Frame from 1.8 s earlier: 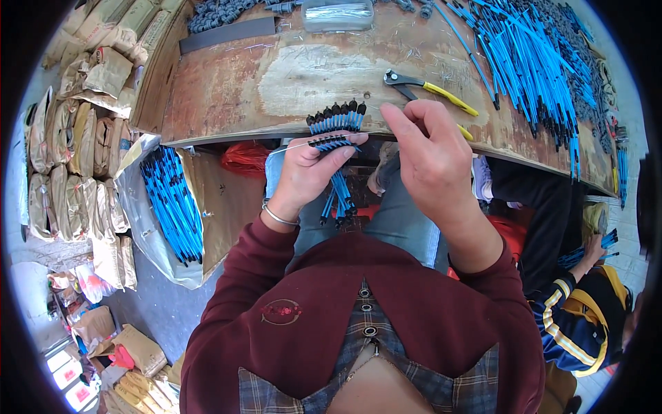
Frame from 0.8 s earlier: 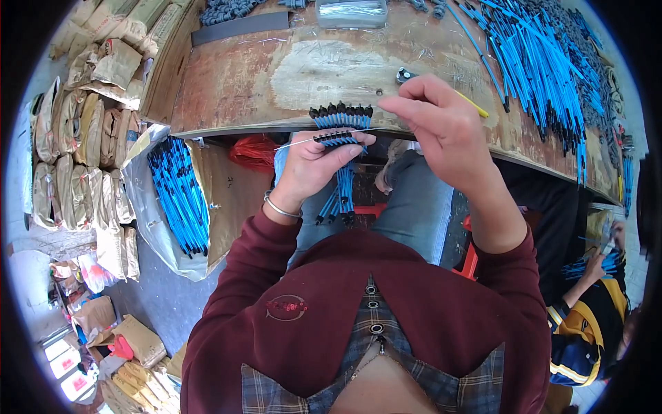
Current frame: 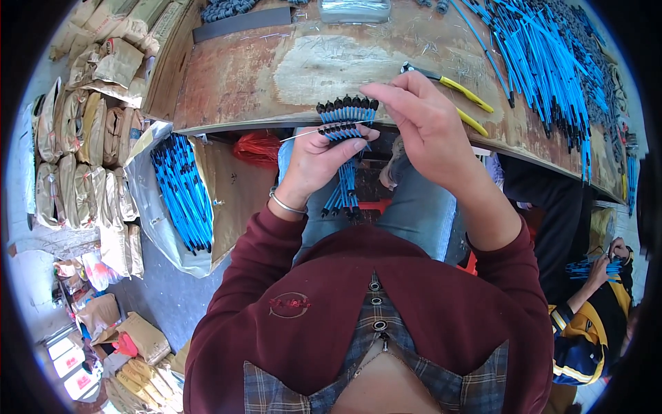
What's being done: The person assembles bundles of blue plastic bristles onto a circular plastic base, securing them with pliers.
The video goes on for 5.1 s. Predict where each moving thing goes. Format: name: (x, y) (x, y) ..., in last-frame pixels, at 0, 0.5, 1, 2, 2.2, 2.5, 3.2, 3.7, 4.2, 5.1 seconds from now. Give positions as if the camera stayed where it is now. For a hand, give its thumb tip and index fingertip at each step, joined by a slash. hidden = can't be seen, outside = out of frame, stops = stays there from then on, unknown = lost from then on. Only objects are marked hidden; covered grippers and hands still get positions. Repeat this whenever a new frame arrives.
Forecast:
bundle of blue ribs with black tips: (345, 147) (342, 149) (341, 152) (343, 158) (344, 158) (349, 160) (354, 165) (347, 139) (351, 122) (351, 118)
left hand: (362, 143)/(371, 132) (358, 146)/(365, 133) (353, 149)/(358, 136) (355, 153)/(362, 138) (354, 156)/(359, 143) (358, 157)/(362, 142) (356, 149)/(360, 138) (358, 137)/(366, 127) (363, 124)/(371, 114) (361, 121)/(367, 111)
right hand: (394, 105)/(372, 88) (387, 108)/(364, 96) (377, 109)/(360, 101) (368, 122)/(349, 108) (358, 123)/(342, 108) (359, 128)/(345, 111) (347, 129)/(331, 111) (402, 91)/(398, 73) (411, 69)/(413, 52) (402, 65)/(399, 54)

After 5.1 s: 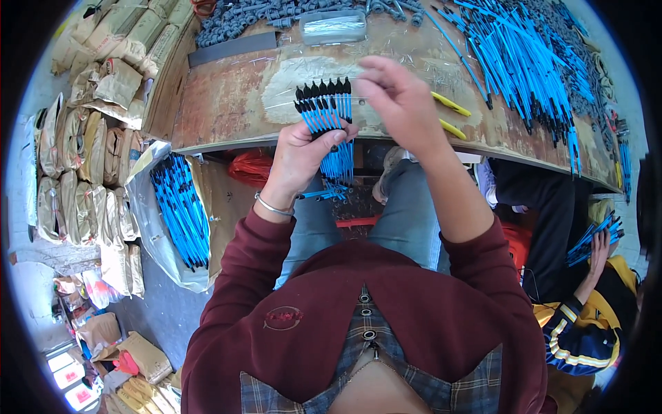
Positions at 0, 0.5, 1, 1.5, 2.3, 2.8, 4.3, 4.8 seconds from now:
bundle of blue ribs with black tips: (331, 132) (316, 117) (318, 194) (320, 180) (343, 187) (339, 186) (322, 175) (320, 171)
thin metal wire: hidden hidden hidden hidden (392, 117) (381, 117) (342, 96) (331, 94)
left hand: (341, 135)/(346, 125) (319, 77)/(326, 67) (321, 186)/(325, 157) (321, 207)/(327, 193) (336, 203)/(348, 191) (334, 203)/(341, 194) (330, 195)/(329, 188) (309, 172)/(327, 175)
right hand: (372, 79)/(370, 69) (404, 103)/(404, 80) (415, 63)/(418, 47) (338, 20)/(342, 20) (412, 128)/(404, 119) (402, 125)/(394, 116) (360, 98)/(351, 92) (357, 93)/(337, 86)

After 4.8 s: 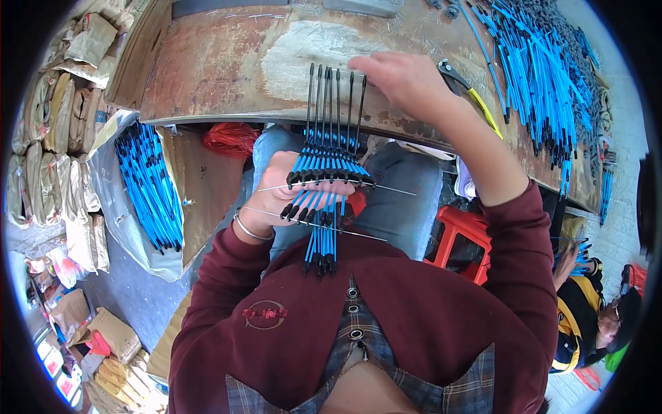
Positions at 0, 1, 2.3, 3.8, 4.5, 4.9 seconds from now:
thin metal wire: (346, 70) (334, 70) (340, 68) (325, 62) stops
left hand: (319, 168)/(338, 172) (332, 193)/(348, 171) (316, 159)/(342, 178) (324, 177)/(331, 171) (323, 179)/(332, 170) (319, 186)/(328, 175)
right hand: (378, 76)/(356, 63) (384, 86)/(362, 82) (374, 82)/(362, 79) (358, 78)/(341, 74) (359, 77)/(342, 74) (356, 76)/(335, 73)

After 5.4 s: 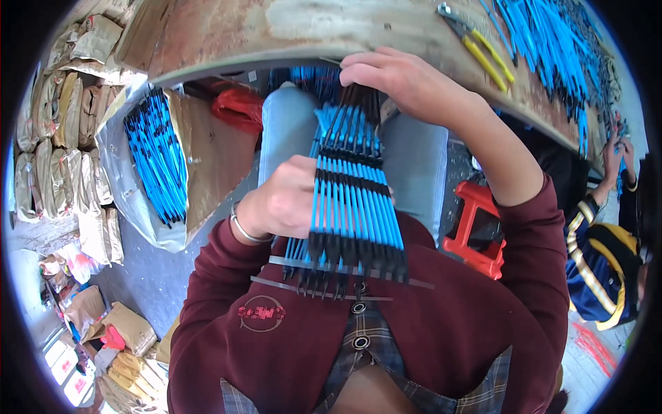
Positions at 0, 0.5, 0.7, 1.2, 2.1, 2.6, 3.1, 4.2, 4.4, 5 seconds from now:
bundle of blue ribs with black tips: (350, 186) (353, 168) (365, 143) (368, 132) (353, 125) (357, 130) (351, 120) (369, 125) (362, 137) (358, 136)
gray circular plastic base: hidden hidden hidden hidden hidden hidden hidden (327, 56) (313, 75) (316, 74)
left hand: (345, 211)/(361, 202) (365, 184)/(374, 173) (373, 151)/(381, 141) (375, 145)/(382, 126) (342, 102)/(347, 90) (317, 96)/(321, 88) outside (315, 51)/(323, 33) (305, 67)/(314, 42) (299, 73)/(310, 45)
right hand: (379, 85)/(346, 79) (368, 162)/(346, 154) (384, 160)/(366, 135) (352, 142)/(380, 108) (336, 123)/(358, 101) (342, 128)/(365, 110) (335, 119)/(356, 101) (356, 116)/(372, 100) (350, 123)/(364, 103) (343, 125)/(359, 101)

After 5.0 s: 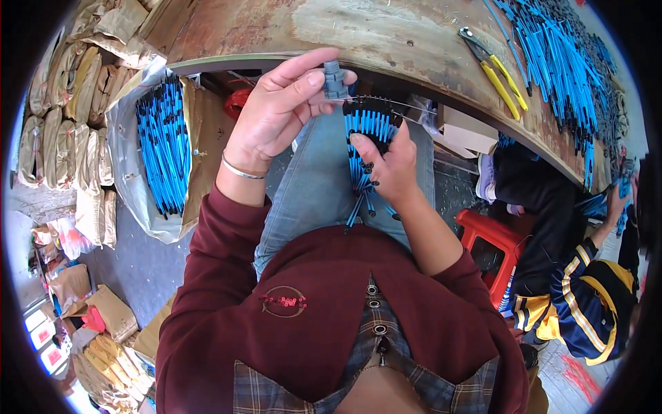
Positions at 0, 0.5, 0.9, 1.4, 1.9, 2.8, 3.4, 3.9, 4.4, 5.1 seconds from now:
bundle of blue ribs with black tips: (368, 150) (366, 147) (365, 146) (364, 138) (360, 137) (345, 147) (352, 156) (356, 159) (367, 143) (348, 140)
gray circular plastic base: (334, 82) (330, 81) (337, 83) (338, 78) (331, 85) (313, 101) (321, 113) (324, 120) (348, 88) (321, 93)
left hand: (318, 78)/(332, 53) (318, 79)/(328, 52) (320, 85)/(333, 61) (346, 104)/(339, 63) (336, 109)/(328, 69) (314, 119)/(314, 84) (316, 134)/(330, 97) (320, 145)/(328, 109) (339, 106)/(339, 82) (324, 105)/(311, 81)
right hand: (355, 137)/(373, 115) (354, 138)/(370, 115) (352, 137)/(370, 116) (350, 129)/(371, 111) (349, 131)/(367, 112) (335, 129)/(345, 119) (339, 133)/(342, 132) (340, 146)/(345, 139) (356, 121)/(355, 124) (347, 124)/(356, 116)

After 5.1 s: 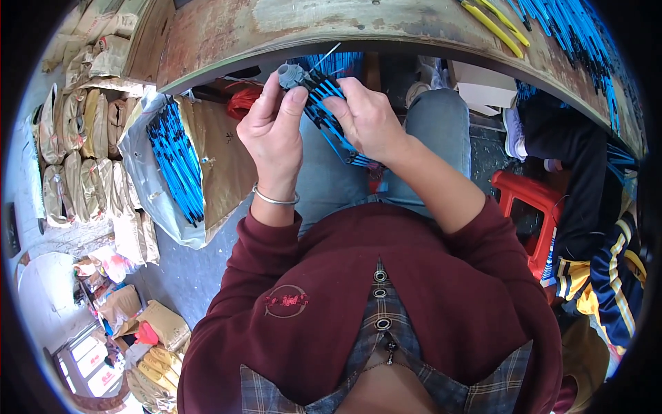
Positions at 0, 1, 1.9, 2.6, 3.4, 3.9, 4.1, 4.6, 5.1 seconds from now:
bundle of blue ribs with black tips: (333, 116) (324, 126) (326, 143) (317, 144) (342, 154) (342, 160) (347, 163) (345, 179) (342, 183)
gray circular plastic base: (292, 77) (276, 85) (278, 110) (267, 115) (309, 119) (313, 114) (321, 114) (335, 131) (326, 134)
yellow-handled pliers: (488, 14) (488, 14) (488, 14) (488, 14) (483, 3) (416, 104) (406, 96) (423, 142) (420, 153)
left hand: (297, 87)/(280, 67) (289, 97)/(286, 73) (308, 121)/(298, 90) (294, 106)/(292, 102) (338, 122)/(339, 103) (362, 138)/(344, 104) (371, 140)/(347, 103) (376, 180)/(369, 127) (365, 177)/(359, 126)
right hand: (328, 99)/(337, 89) (309, 102)/(318, 97) (323, 120)/(323, 114) (326, 124)/(323, 114) outside (422, 108)/(405, 72) (423, 97)/(385, 81) (459, 178)/(417, 148) (453, 193)/(424, 151)

